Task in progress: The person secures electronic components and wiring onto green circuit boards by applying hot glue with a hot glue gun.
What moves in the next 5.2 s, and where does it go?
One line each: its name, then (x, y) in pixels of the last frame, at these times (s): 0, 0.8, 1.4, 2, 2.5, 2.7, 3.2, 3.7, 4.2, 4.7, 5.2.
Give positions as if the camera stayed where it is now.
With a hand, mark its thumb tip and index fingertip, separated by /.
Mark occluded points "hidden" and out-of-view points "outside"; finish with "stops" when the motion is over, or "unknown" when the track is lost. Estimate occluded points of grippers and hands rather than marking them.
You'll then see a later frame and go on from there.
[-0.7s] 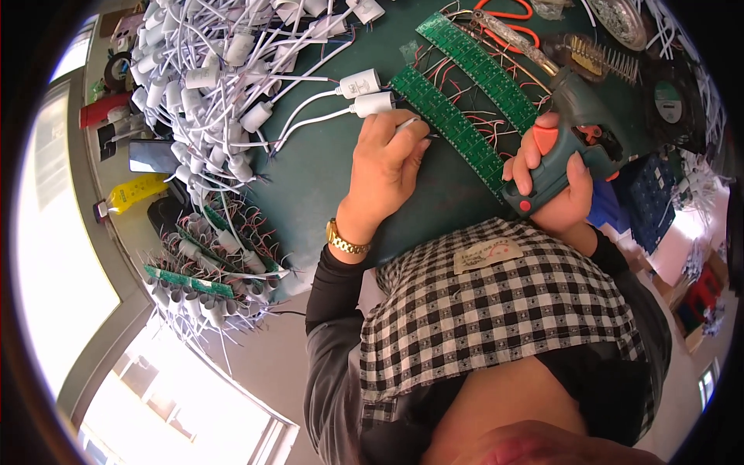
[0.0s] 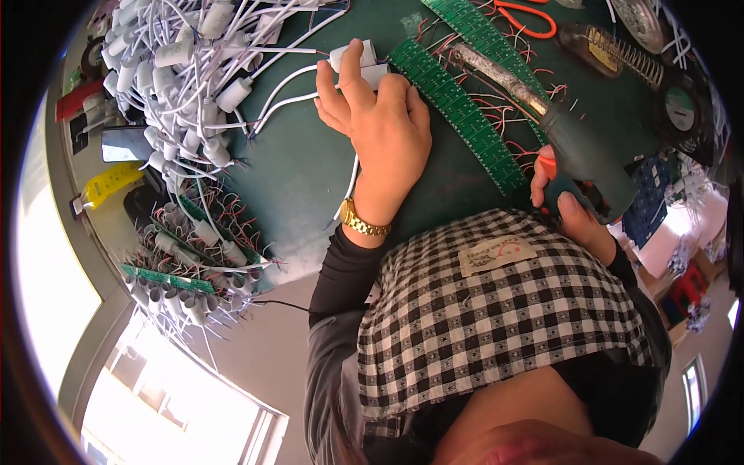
dark green soldering gun with orange trigger: (570, 142) (548, 151) (568, 148) (569, 156) (564, 157) (553, 157) (557, 156) (561, 156) (561, 153) stops
right hand: (567, 200)/(541, 143) (539, 203)/(524, 166) (556, 206)/(536, 153) (553, 203)/(536, 170) (552, 209)/(533, 163) (544, 210)/(525, 172) (547, 207)/(525, 165) (549, 207)/(530, 165) (549, 203)/(527, 161) (546, 197)/(532, 169) (544, 196)/(529, 171)

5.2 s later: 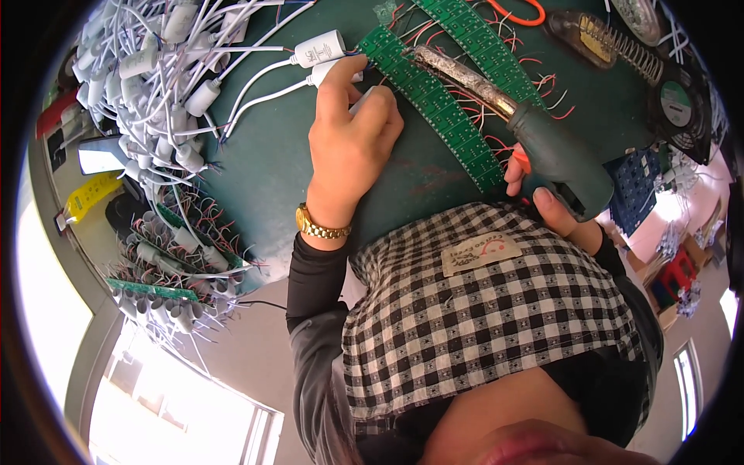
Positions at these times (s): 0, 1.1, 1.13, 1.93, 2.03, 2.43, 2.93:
dark green soldering gun with orange trigger: (549, 143) (538, 147) (538, 147) (532, 146) (540, 145) (554, 149) (582, 130)
left hand: (387, 104)/(388, 95) (381, 83)/(376, 79) (381, 83)/(376, 78) (378, 74)/(371, 67) (378, 76)/(373, 65) (379, 74)/(374, 65) (377, 78)/(374, 72)
right hand: (529, 192)/(513, 166) (523, 197)/(509, 174) (523, 196)/(509, 174) (519, 191)/(512, 182) (519, 192)/(512, 183) (531, 200)/(513, 158) (562, 174)/(546, 125)

